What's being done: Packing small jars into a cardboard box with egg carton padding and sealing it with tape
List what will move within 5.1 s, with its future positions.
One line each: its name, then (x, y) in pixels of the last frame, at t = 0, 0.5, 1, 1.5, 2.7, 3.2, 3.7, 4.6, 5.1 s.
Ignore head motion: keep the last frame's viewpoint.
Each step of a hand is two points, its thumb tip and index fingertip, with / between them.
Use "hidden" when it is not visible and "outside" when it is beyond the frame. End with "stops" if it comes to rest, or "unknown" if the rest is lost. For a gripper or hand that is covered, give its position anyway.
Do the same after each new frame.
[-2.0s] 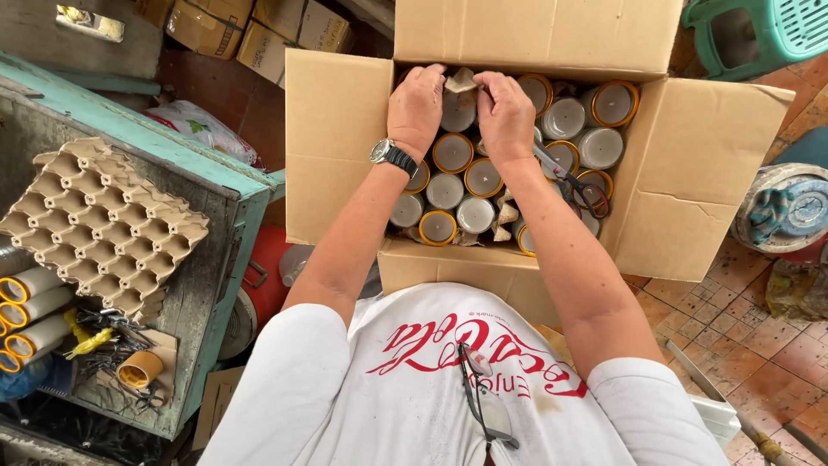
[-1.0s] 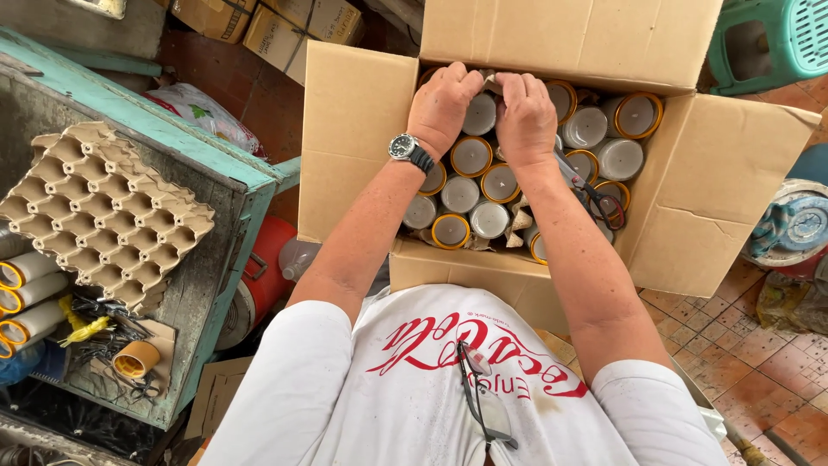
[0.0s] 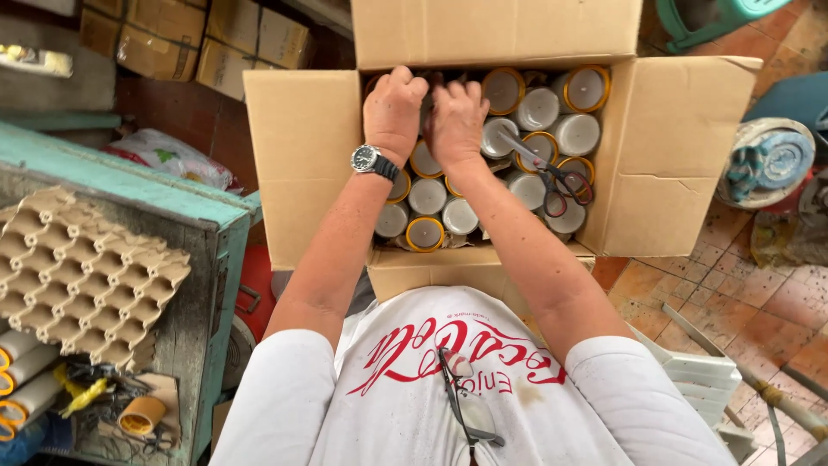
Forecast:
scissors: (549, 172) (549, 172) (549, 172) (538, 162) (301, 325) (198, 344) (175, 336) (166, 352) (166, 352)
wide egg carton tray: (84, 272) (84, 272) (84, 272) (84, 272) (84, 272) (84, 272) (84, 272) (79, 266) (36, 304)
left hand: (413, 93)/(413, 98) (421, 93)/(424, 102) (429, 100)/(416, 103) (447, 105)/(424, 81) (302, 322)/(301, 315) (197, 338)/(200, 335) (181, 345)/(182, 341) (113, 338)/(136, 325) (109, 381)/(122, 370)
right hand: (436, 100)/(436, 100) (440, 122)/(433, 88) (520, 254)/(511, 241) (531, 189)/(560, 174) (414, 304)/(405, 289) (482, 280)/(477, 271) (499, 241)/(510, 222) (492, 207)/(495, 177) (542, 238)/(536, 228)

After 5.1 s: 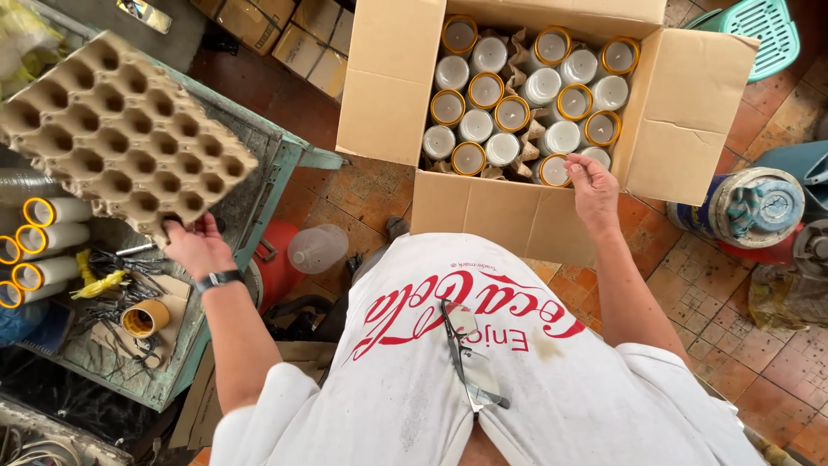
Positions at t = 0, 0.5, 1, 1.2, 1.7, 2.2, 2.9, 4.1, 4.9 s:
wide egg carton tray: (123, 132) (444, 90) (566, 98) (568, 102) (573, 99) (562, 97) (558, 91) stops
narrow egg carton tray: hidden (143, 203) (143, 203) (143, 203) (143, 203) (143, 203) (125, 203) (488, 75) (468, 88)
left hand: (160, 218)/(168, 221) (391, 162)/(389, 156) (518, 170)/(506, 163) (494, 177)/(476, 168) (417, 188)/(417, 180) (271, 217)/(271, 212) (158, 226)/(199, 214) (413, 163)/(414, 167) (445, 163)/(437, 166)
right hand: (574, 164)/(569, 156) (538, 173)/(540, 149) (599, 168)/(614, 139) (595, 177)/(605, 160) (525, 175)/(542, 124) (532, 177)/(552, 125) (573, 213)/(603, 187) (558, 190)/(573, 163) (576, 187)/(586, 163)

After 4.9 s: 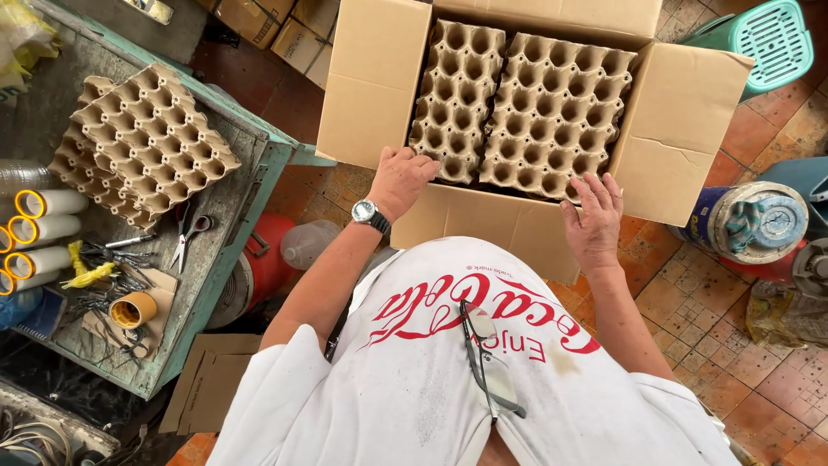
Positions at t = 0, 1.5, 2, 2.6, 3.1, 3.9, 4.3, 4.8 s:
large cardboard box: (520, 119) (521, 107) (519, 102) (524, 111) (485, 112) (485, 112) (493, 114) (514, 121)
left hand: (434, 173)/(426, 175) (393, 175)/(417, 160) (395, 169)/(392, 149) (360, 150)/(416, 159) (386, 169)/(398, 167) (344, 130)/(318, 87) (355, 124)/(337, 77) (443, 160)/(455, 132)
right hand: (563, 202)/(573, 179) (565, 201)/(593, 175) (583, 192)/(601, 173) (750, 241)/(698, 189) (544, 193)/(545, 172) (536, 200)/(553, 159) (557, 190)/(579, 147) (538, 185)/(551, 163)

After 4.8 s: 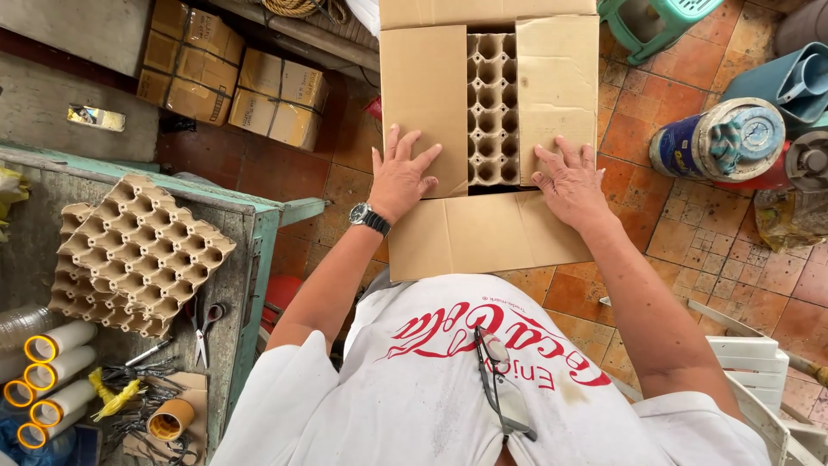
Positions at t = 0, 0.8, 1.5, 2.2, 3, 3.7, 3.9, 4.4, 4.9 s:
large cardboard box: (489, 123) (489, 114) (492, 142) (499, 155) (487, 136) (493, 136) (500, 133) (506, 140) (502, 133)
left hand: (435, 181)/(438, 151) (419, 14)/outside (458, 76)/(432, 55) (462, 124)/(445, 50) (450, 163)/(403, 113) (478, 67)/outside (493, 46)/outside (483, 77)/(468, 30) (500, 62)/(470, 32)
right hand: (533, 177)/(539, 153) (523, 183)/(533, 129) (542, 180)/(533, 123) (658, 217)/(655, 197) (514, 148)/(584, 112) (529, 128)/(576, 105) (538, 128)/(582, 102) (545, 124)/(590, 93) (543, 120)/(585, 92)

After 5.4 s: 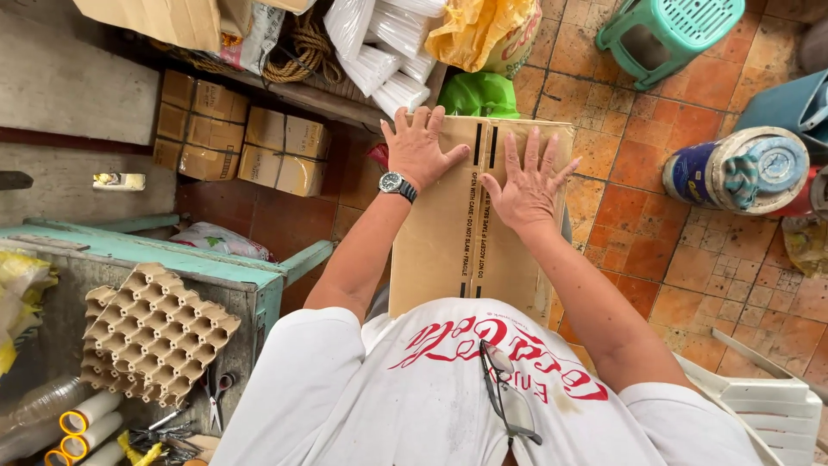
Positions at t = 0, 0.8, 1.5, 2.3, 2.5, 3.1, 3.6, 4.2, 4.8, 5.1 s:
large cardboard box: (479, 214) (464, 204) (449, 234) (452, 258) (453, 260) (455, 246) (459, 245) (476, 233) (489, 222) (479, 228)
roll of brown packing tape: outside outside outside outside outside outside outside (360, 303) (433, 259) (433, 271)
left hand: (465, 148)/(440, 113) (493, 221)/(485, 181) (489, 266)/(494, 236) (308, 360)/(318, 343) (249, 437)/(246, 423) (220, 463)/outside outside (358, 317)/(364, 313) (415, 271)/(423, 270) (417, 286)/(418, 283)
right hand: (482, 178)/(509, 136) (474, 147)/(486, 107) (453, 186)/(456, 144) (458, 225)/(466, 189) (462, 243)/(474, 206) (469, 259)/(482, 218) (465, 260)/(476, 225) (465, 265)/(475, 230) (469, 266)/(471, 233) (484, 250)/(471, 224)

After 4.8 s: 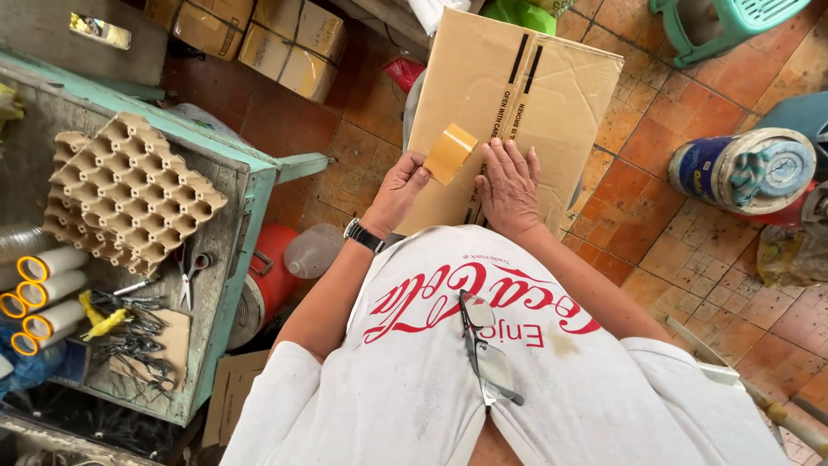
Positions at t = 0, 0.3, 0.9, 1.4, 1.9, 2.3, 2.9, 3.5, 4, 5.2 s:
roll of brown packing tape: (449, 153) (446, 166) (466, 164) (470, 161) (477, 175) (475, 178) (477, 180) (485, 171) (477, 174) (465, 172)
left hand: (425, 165)/(433, 167) (425, 181)/(424, 181) (447, 189)/(451, 172) (454, 182)/(454, 179) (456, 179)/(461, 165) (460, 185)/(463, 171) (463, 208)/(457, 191) (462, 184)/(462, 181) (447, 173)/(454, 175) (453, 178)/(446, 185)
right hand: (477, 180)/(486, 147) (502, 156)/(492, 133) (448, 202)/(467, 140) (504, 164)/(492, 125) (492, 170)/(488, 140) (494, 165)/(492, 132) (480, 184)/(491, 135) (499, 164)/(497, 129) (483, 193)/(488, 138) (475, 174)/(473, 178)

